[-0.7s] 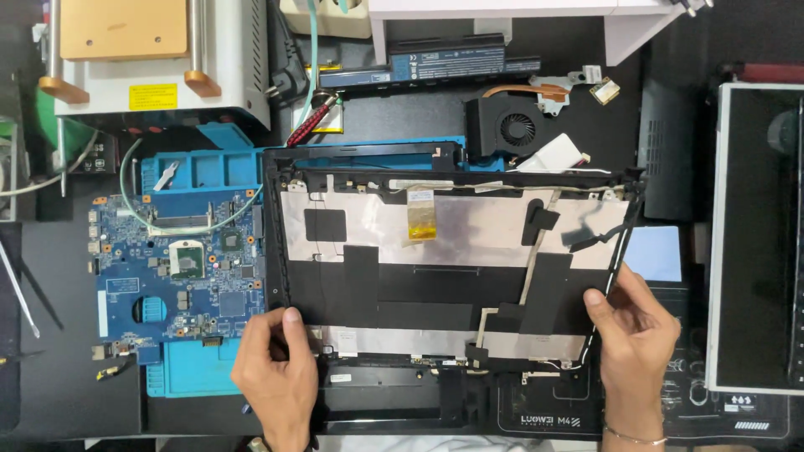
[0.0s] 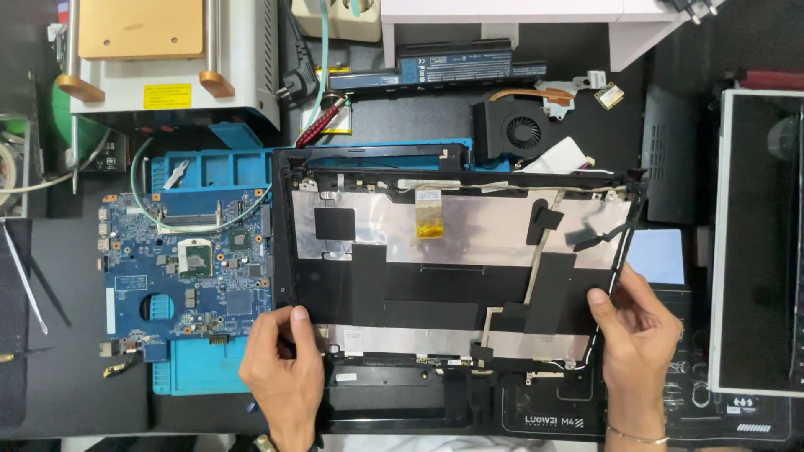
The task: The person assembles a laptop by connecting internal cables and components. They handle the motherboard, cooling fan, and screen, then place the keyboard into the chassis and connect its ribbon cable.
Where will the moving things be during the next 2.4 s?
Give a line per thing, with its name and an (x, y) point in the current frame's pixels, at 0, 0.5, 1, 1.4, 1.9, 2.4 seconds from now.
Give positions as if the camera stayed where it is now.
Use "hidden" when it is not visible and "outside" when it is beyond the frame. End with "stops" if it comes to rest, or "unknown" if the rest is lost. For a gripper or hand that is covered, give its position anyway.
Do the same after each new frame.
black laptop screen back cover with foil lining: (457, 269) (445, 266) (436, 257) (424, 255) (444, 262) (451, 263)

